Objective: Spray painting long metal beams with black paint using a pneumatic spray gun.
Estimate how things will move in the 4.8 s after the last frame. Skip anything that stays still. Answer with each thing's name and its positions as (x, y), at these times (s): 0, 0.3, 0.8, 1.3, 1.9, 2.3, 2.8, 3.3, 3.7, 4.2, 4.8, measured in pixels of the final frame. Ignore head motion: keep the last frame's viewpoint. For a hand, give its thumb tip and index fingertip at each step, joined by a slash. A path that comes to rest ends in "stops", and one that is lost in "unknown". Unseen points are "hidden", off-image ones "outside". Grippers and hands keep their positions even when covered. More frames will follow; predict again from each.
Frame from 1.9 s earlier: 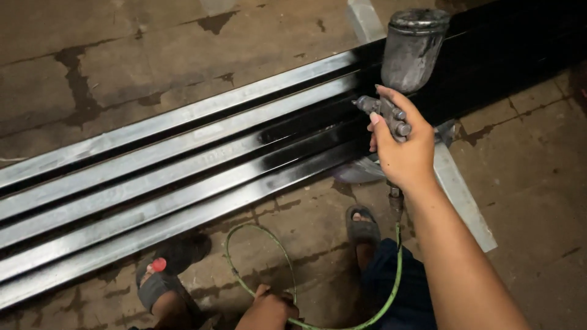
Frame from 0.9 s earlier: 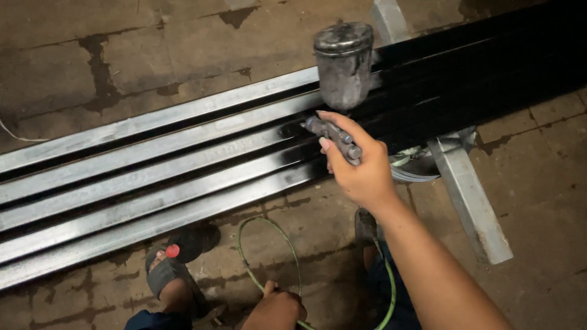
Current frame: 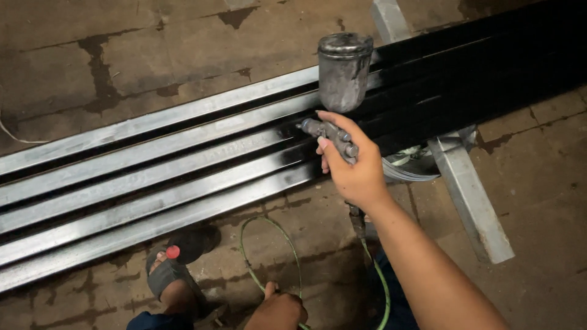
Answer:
metal spray gun with paint cup: (338, 132) (365, 122) (416, 109) (450, 102) (420, 107) (398, 111) (367, 120) (332, 129) (313, 135) (338, 128) (380, 118)
green air hose: (301, 324) (302, 323) (305, 320) (309, 316) (310, 318) (308, 320) stops
left hand: outside/(289, 319) outside/(292, 329) (308, 329)/(305, 328) (310, 322)/(297, 329) (311, 323)/outside (304, 325)/outside (300, 321)/(292, 328) outside outside stops
right hand: (323, 140)/(318, 115) (351, 128)/(349, 102) (399, 113)/(403, 87) (440, 104)/(443, 82) (407, 110)/(408, 87) (385, 116)/(386, 91) (353, 126)/(349, 101) (320, 135)/(313, 113) (303, 145)/(296, 119) (325, 134)/(321, 109) (365, 121)/(364, 97)

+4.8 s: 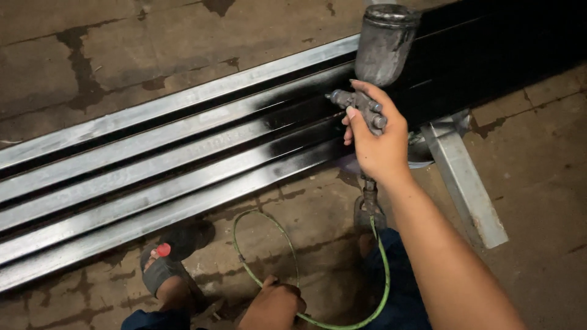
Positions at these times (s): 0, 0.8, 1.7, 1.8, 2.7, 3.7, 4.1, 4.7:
metal spray gun with paint cup: (368, 105) (421, 90) (430, 79) (428, 80) (394, 88) (354, 98) (336, 104) (305, 113)
green air hose: (302, 315) (304, 309) (304, 303) (304, 303) (306, 305) (305, 309) stops
left hand: (297, 321)/(286, 325) (299, 317)/(300, 321) (307, 309)/(301, 310) (307, 309)/(301, 313) (307, 315)/(300, 313) (304, 317)/(303, 315) (302, 318)/(299, 318) (300, 318)/(295, 323)
right hand: (352, 108)/(351, 83) (408, 95)/(416, 69) (418, 77)/(420, 55) (415, 80)/(417, 56) (377, 90)/(381, 65) (338, 104)/(336, 78) (319, 110)/(317, 85) (291, 121)/(287, 96)

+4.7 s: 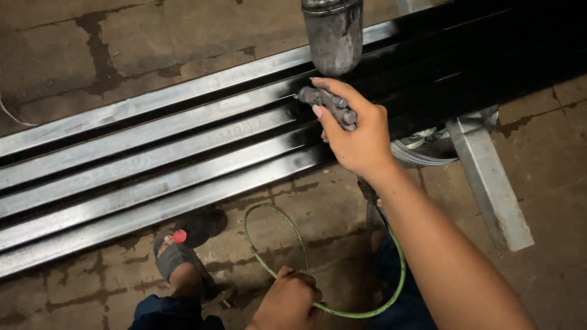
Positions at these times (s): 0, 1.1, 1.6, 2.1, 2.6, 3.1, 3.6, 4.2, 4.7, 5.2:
metal spray gun with paint cup: (332, 101) (370, 89) (426, 77) (475, 64) (476, 64) (459, 67) (446, 70) (410, 79) (386, 84) (361, 89)
left hand: (313, 310)/(308, 315) (316, 310)/(311, 314) (319, 307)/(318, 310) (328, 304)/(329, 302) (328, 306)/(324, 304) (329, 304)/(320, 310) (327, 307)/(320, 309) (326, 309)/(320, 310) (328, 314)/(322, 311) (324, 315)/(322, 313)
right hand: (317, 108)/(314, 82) (354, 95)/(355, 68) (414, 78)/(418, 52) (465, 60)/(464, 43) (461, 61)/(466, 39) (444, 66)/(449, 42) (430, 69)/(437, 45) (395, 79)/(397, 55) (372, 86)/(371, 61) (348, 93)/(345, 69)

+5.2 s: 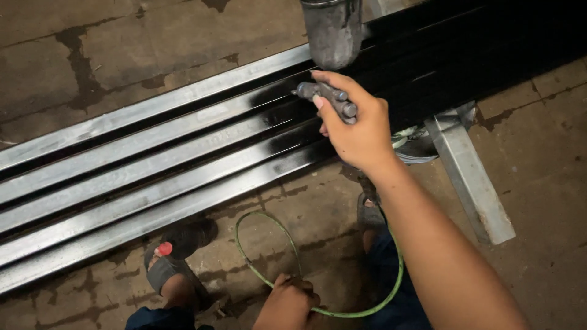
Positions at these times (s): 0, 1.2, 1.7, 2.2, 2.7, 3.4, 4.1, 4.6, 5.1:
metal spray gun with paint cup: (331, 93) (341, 88) (425, 68) (451, 69) (455, 63) (436, 66) (394, 74) (352, 84) (317, 98)
right hand: (319, 99)/(315, 75) (328, 92)/(325, 67) (414, 68)/(417, 47) (442, 65)/(446, 46) (446, 61)/(449, 41) (422, 65)/(428, 44) (380, 75)/(383, 53) (339, 88)/(338, 66) (305, 104)/(301, 81)

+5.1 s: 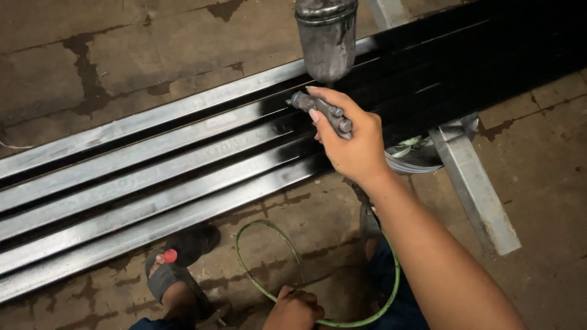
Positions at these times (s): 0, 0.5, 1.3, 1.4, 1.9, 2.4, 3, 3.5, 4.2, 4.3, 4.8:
metal spray gun with paint cup: (327, 108) (304, 114) (358, 96) (362, 94) (398, 83) (430, 76) (458, 58) (438, 51) (379, 72) (373, 75) (342, 83)
green air hose: (322, 322) (321, 326) (322, 325) (321, 325) (322, 323) (322, 319) (330, 316) (332, 305) (330, 311) (330, 311) (325, 321)
left hand: (319, 327)/(309, 325) outside outside/(312, 329) outside/(310, 328) (327, 327)/(312, 328) (323, 327)/(314, 324) (328, 323)/(318, 315) (334, 310)/(324, 302) (326, 317)/(322, 311) (325, 317)/(318, 312) (326, 328)/(321, 315)
right hand: (314, 114)/(311, 91) (295, 120)/(287, 99) (345, 97)/(344, 77) (349, 95)/(348, 75) (388, 83)/(390, 64) (420, 74)/(424, 55) (451, 56)/(455, 35) (426, 48)/(426, 28) (366, 72)/(363, 50) (358, 76)/(356, 54) (327, 85)/(323, 63)

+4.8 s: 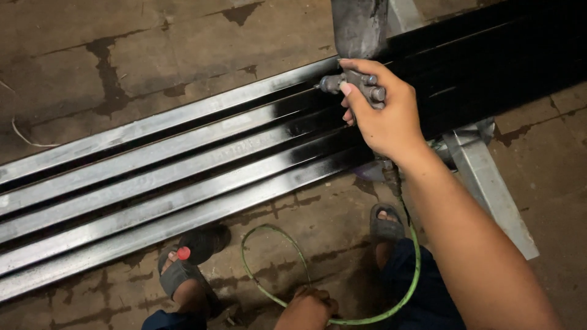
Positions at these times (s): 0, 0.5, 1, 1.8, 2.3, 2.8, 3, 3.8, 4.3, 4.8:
metal spray gun with paint cup: (360, 84) (337, 89) (344, 87) (407, 68) (439, 60) (473, 46) (465, 52) (429, 58) (407, 67) (384, 73)
green air hose: (335, 322) (334, 325) (334, 326) (334, 321) (334, 316) (334, 298) (337, 300) (339, 305) (339, 308) (337, 311)
left hand: (336, 329)/(331, 316) (337, 327)/(327, 320) outside/(324, 324) (335, 326)/(324, 322) (337, 322)/(330, 316) (343, 304)/(331, 302) (343, 308)/(333, 302) (346, 312)/(337, 306) (349, 315)/(335, 313) (347, 320)/(332, 314)
right hand: (344, 86)/(341, 64) (323, 95)/(317, 74) (331, 91)/(327, 69) (393, 69)/(395, 47) (428, 59)/(431, 37) (465, 45)/(469, 27) (454, 48)/(458, 27) (417, 59)/(417, 36) (393, 66)/(391, 45) (368, 72)/(367, 51)

